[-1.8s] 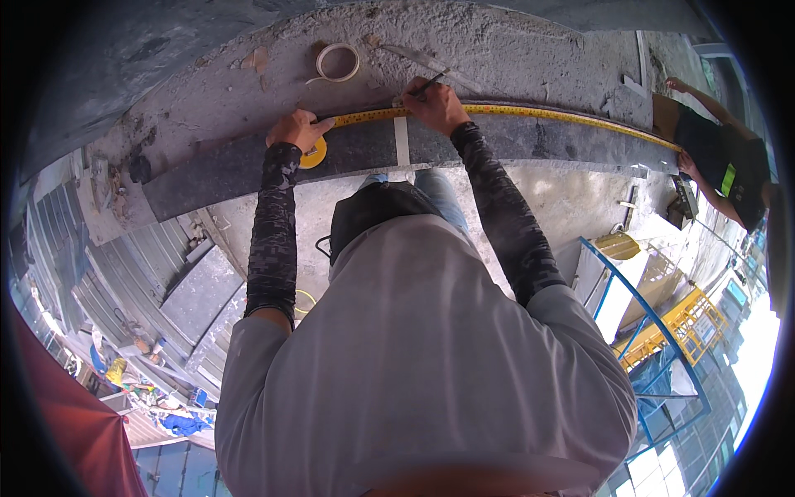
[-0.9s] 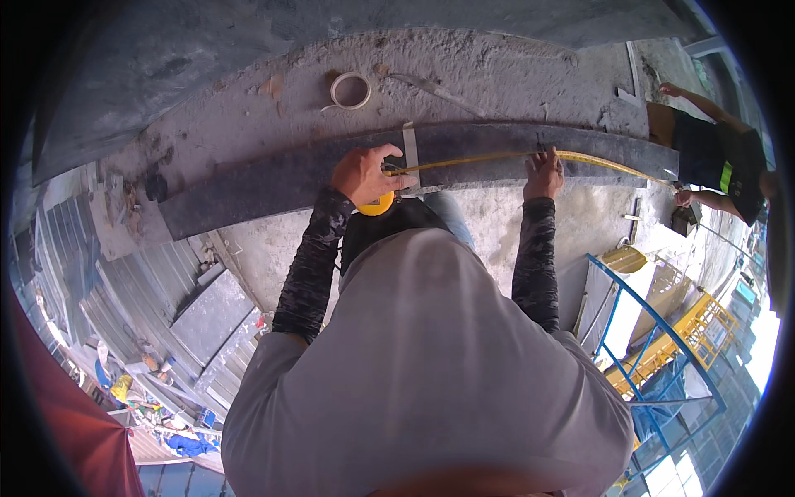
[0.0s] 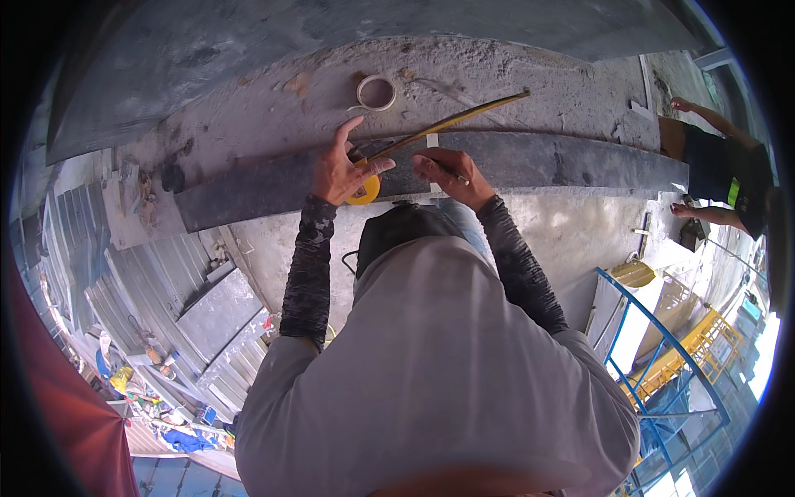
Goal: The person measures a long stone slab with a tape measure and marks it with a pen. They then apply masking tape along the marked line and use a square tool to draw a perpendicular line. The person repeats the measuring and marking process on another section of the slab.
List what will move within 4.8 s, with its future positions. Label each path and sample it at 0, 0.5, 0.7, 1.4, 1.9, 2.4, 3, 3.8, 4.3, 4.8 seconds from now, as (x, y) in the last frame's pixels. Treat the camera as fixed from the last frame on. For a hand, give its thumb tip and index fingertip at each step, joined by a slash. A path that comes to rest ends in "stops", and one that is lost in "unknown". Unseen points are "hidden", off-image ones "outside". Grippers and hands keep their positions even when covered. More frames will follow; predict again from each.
yellow tape measure: (361, 186) (292, 120) (291, 119) (284, 117) stops
dark marking pen: (450, 171) (484, 200) (491, 212) (501, 243) (586, 188) (644, 109) (641, 153) (480, 227) (419, 199) (418, 203)
metal L-shaped square: (646, 87) (646, 87) (646, 87) (646, 87) (646, 87) (646, 80) (645, 107) (505, 167) (422, 146) (427, 145)
left hand: (391, 163)/(362, 123) (296, 95)/(272, 84) (291, 93)/(274, 85) (368, 146)/(369, 130) (355, 144)/(355, 131) (349, 156)/(348, 139) (361, 150)/(361, 134) (372, 141)/(371, 129) (419, 142)/(403, 116) (421, 145)/(405, 106)
right hand: (425, 160)/(418, 157) (466, 186)/(461, 188) (472, 194)/(466, 192) (497, 231)/(483, 235) (575, 186)/(571, 187) (633, 99)/(643, 117) (641, 148)/(637, 149) (472, 210)/(464, 218) (409, 195)/(394, 206) (412, 197)/(396, 207)

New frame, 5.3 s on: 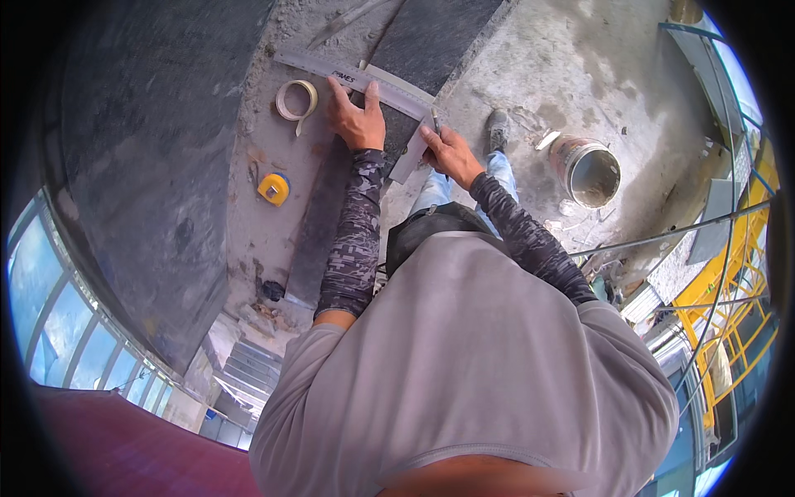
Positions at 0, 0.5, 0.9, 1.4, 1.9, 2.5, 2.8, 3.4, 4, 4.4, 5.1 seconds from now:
dark marking pen: (436, 124) (436, 122) (436, 121) (435, 120) (449, 84) (402, 78) (535, 131) (391, 67) (488, 103) (544, 120) (589, 140)
metal L-shaped square: (368, 82) (364, 82) (364, 80) (363, 80) (346, 81) (340, 78) (340, 78) (335, 78) (339, 79) (345, 82) (361, 150)
left hand: (379, 85)/(328, 78) (389, 90)/(328, 78) (395, 94)/(329, 79) (406, 99)/(345, 80) (407, 96)/(348, 79) (399, 93)/(351, 77) (403, 91)/(347, 74) (387, 89)/(346, 72) (400, 88)/(344, 71) (431, 93)/(379, 76) (425, 166)/(360, 153)
right hand: (423, 127)/(427, 147) (422, 127)/(426, 147) (422, 126)/(426, 146) (422, 126)/(429, 153) (438, 69)/(439, 85) (400, 83)/(389, 76) (522, 141)/(522, 136) (390, 73)/(378, 64) (482, 119)/(480, 113) (589, 148)/(585, 151) (591, 132)/(587, 135)

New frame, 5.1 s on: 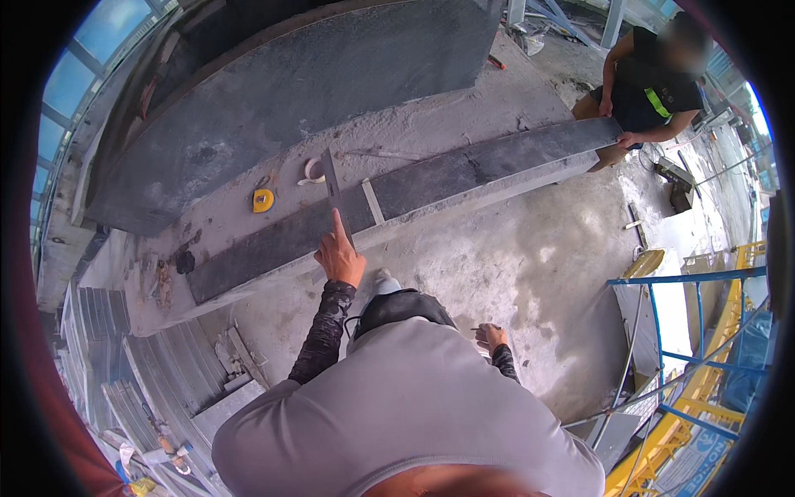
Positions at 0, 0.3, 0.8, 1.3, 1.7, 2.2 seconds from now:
dark marking pen: (479, 331) (480, 327) (509, 316) (515, 319) hidden hidden
metal L-shaped square: (335, 196) (289, 196) (271, 142) (292, 136) (307, 121) (307, 121)
left hand: (351, 253)/(329, 211) (312, 206)/(272, 194) (298, 122)/(272, 140) (326, 121)/(292, 134) (389, 146)/(371, 135) (379, 249)/(360, 259)
right hand: (483, 325)/(479, 327) (481, 321)/(478, 323) (509, 310)/(504, 314) (517, 311)/(512, 314) (542, 275)/(538, 277) (563, 195)/(558, 197)

